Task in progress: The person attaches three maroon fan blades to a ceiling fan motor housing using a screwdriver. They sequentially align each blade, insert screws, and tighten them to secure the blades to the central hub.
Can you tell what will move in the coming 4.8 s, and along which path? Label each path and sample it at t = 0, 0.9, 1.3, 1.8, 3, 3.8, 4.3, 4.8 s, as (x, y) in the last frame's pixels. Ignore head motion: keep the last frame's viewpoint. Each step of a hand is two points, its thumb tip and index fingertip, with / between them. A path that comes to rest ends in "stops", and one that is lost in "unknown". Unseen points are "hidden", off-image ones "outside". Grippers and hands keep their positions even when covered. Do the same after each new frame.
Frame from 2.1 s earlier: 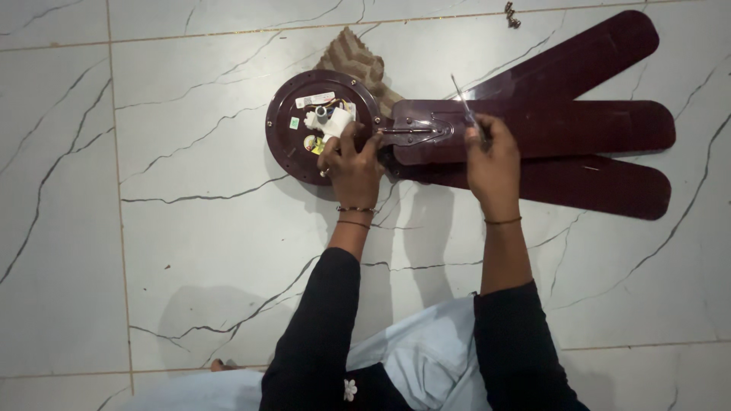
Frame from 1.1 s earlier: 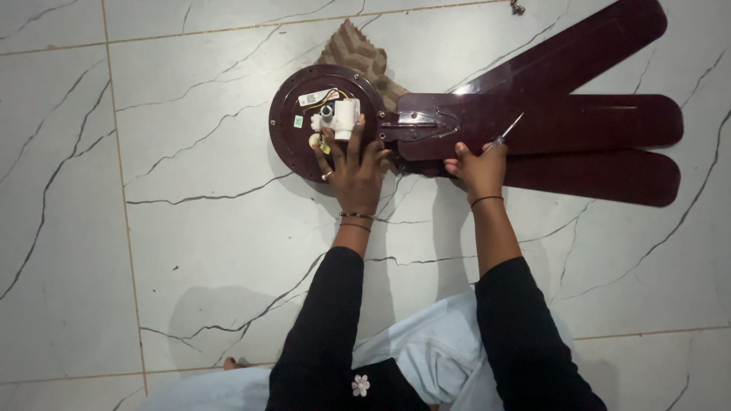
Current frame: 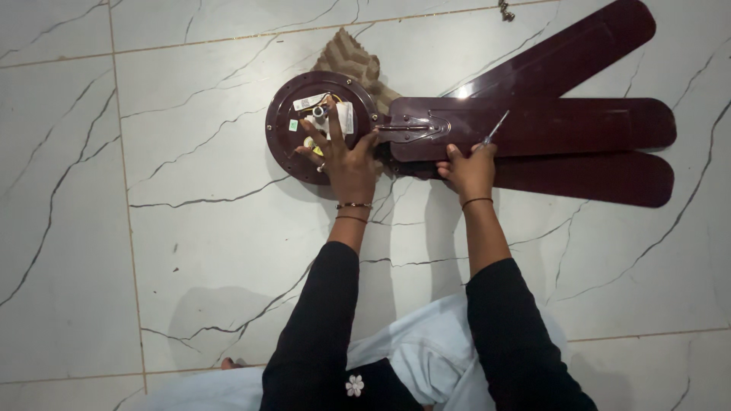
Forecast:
screwdriver with red cap: (489, 138) (429, 109) (403, 118) (397, 123) (374, 127) (383, 119) stops
left hand: (375, 139)/(378, 136) (383, 146)/(301, 112) (380, 143)/(305, 110) (378, 142)/(306, 108) (384, 140)/(305, 110) (387, 128)/(383, 109) (392, 127)/(378, 108) (382, 129)/(385, 110)
right hand: (451, 145)/(470, 145) (421, 111)/(425, 101) (402, 121)/(407, 99) (400, 128)/(405, 95) (369, 132)/(374, 111) (378, 127)/(396, 103) (390, 120)/(384, 106) (391, 123)/(392, 112)

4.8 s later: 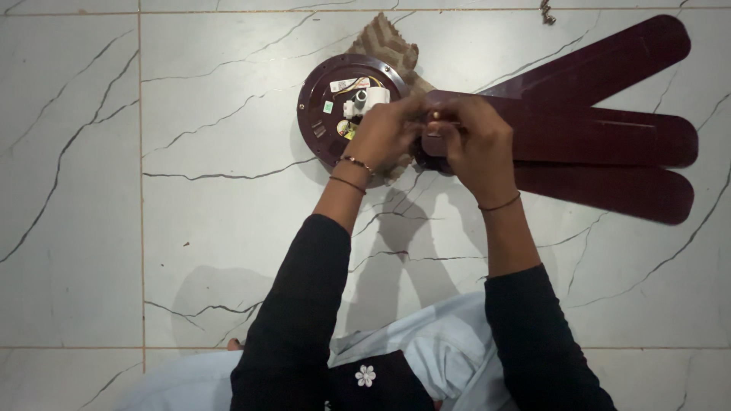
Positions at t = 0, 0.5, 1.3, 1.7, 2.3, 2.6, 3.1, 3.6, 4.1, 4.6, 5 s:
left hand: (422, 124)/(428, 105) (436, 124)/(429, 102) (395, 139)/(403, 116) (394, 136)/(401, 114) (399, 150)/(404, 115) (398, 137)/(404, 112) (392, 132)/(402, 113) (396, 140)/(400, 113) (396, 131)/(401, 113) (391, 137)/(402, 114) (393, 131)/(402, 114)
right hand: (439, 120)/(443, 109) (436, 121)/(435, 100) (429, 122)/(440, 113) (409, 119)/(439, 117) (410, 122)/(419, 111) (408, 105)/(441, 101) (415, 119)/(420, 81) (405, 105)/(438, 93) (421, 113)/(427, 81) (437, 112)/(450, 108) (411, 112)/(431, 111)

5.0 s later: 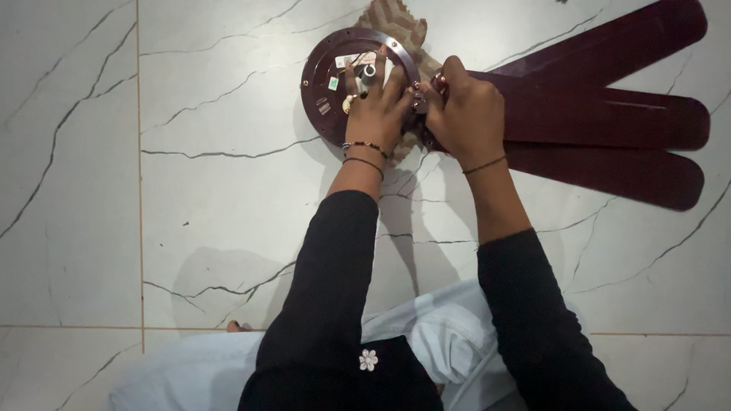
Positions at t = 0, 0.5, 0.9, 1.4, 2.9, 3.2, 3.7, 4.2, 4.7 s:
screwdriver with red cap: (435, 86) (449, 78) (459, 76) (461, 77) (406, 87) stops
left hand: (401, 108)/(410, 90) (402, 105)/(409, 88) (401, 103)/(408, 90) (403, 124)/(408, 88) (399, 111)/(402, 88) stops
right hand: (421, 84)/(443, 83) (436, 73)/(451, 65) (455, 72)/(469, 65) (446, 74)/(475, 70) (410, 104)/(416, 83) (420, 122)/(428, 99) (410, 109)/(423, 101) (413, 112)/(419, 105) (412, 106)/(428, 102)

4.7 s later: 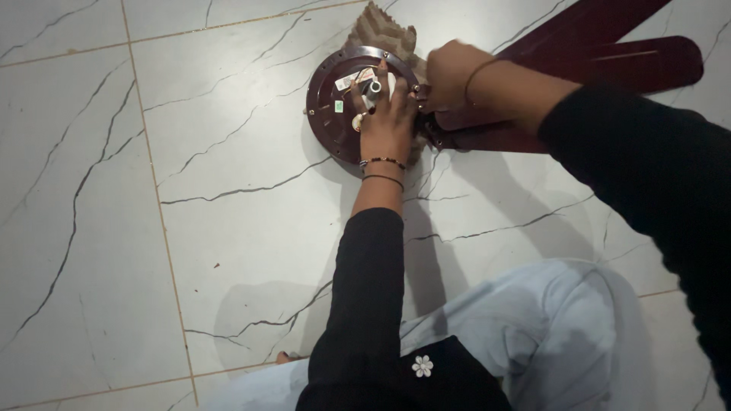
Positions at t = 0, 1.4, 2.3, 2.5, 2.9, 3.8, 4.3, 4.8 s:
screwdriver with red cap: (424, 89) (423, 87) (420, 86) (422, 85) (421, 86) (419, 85) (425, 107) (419, 97)
right hand: (430, 104)/(444, 97) (436, 108)/(433, 102) (441, 106)/(430, 85) (441, 104)/(443, 90) (438, 102)/(439, 82) (440, 95)/(452, 82) (435, 117)/(449, 115) (433, 101)/(437, 90)

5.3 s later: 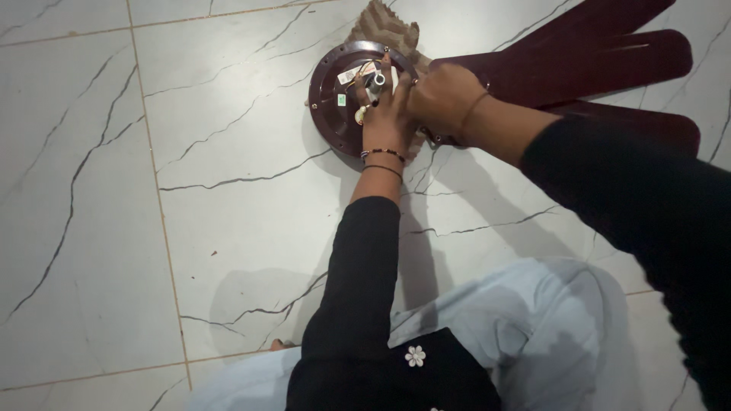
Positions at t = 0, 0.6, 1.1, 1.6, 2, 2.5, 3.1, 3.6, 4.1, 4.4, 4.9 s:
screwdriver with red cap: (436, 83) (457, 70) (564, 87) (553, 90) (538, 97) (536, 97) (536, 96) (531, 102) (524, 105) stops
round maroon fan motor housing: (365, 99) (366, 99) (368, 97) (376, 102) (376, 105) (372, 108) (366, 119) (379, 124) (387, 125) stops
maroon fan blade: (561, 72) (561, 72) (605, 64) (631, 38) (614, 2) outside outside outside outside outside outside
left hand: (414, 110)/(413, 92) (411, 115)/(412, 86) (410, 124)/(418, 83) (430, 132)/(424, 87) (438, 124)/(421, 83) (436, 118)/(416, 77) (426, 102)/(395, 77) (435, 88)/(407, 71) (428, 123)/(351, 87) (426, 118)/(350, 104) (426, 119)/(353, 121)
right hand: (427, 113)/(431, 105) (451, 64)/(477, 72) (572, 85)/(565, 102) (562, 88)/(556, 104) (545, 94)/(540, 109) (542, 92)/(538, 107) (540, 95)/(539, 107) (536, 102)/(535, 113) (528, 107)/(529, 113) stops

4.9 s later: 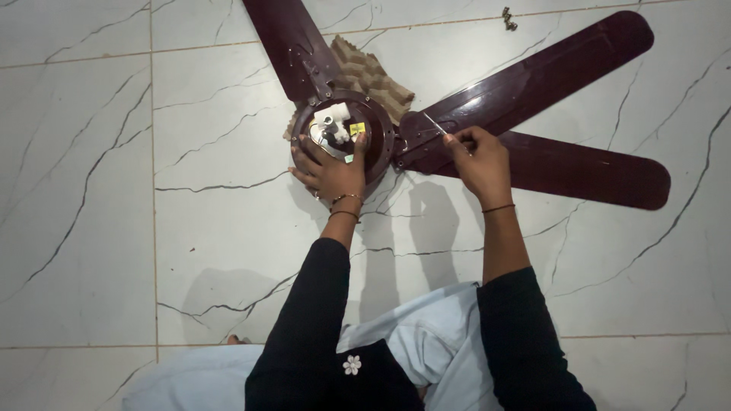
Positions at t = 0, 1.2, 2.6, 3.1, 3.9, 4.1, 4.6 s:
screwdriver with red cap: (447, 135) (530, 94) (473, 149) (466, 159) (463, 170) (479, 158) (428, 157)
maroon fan blade: (286, 34) (282, 33) (257, 71) (261, 76) stops
maroon fan blade: (529, 85) (529, 85) (494, 103) (492, 99) (498, 100) (497, 94) (493, 110)
left hand: (366, 140)/(302, 137) (405, 140)/(408, 107) (391, 192)/(375, 167) stops
right hand: (447, 137)/(456, 142) (527, 113)/(527, 96) (432, 160)/(466, 163) (422, 166)/(449, 166) (433, 164)/(442, 171) (446, 153)/(459, 162) (400, 157)/(411, 173)

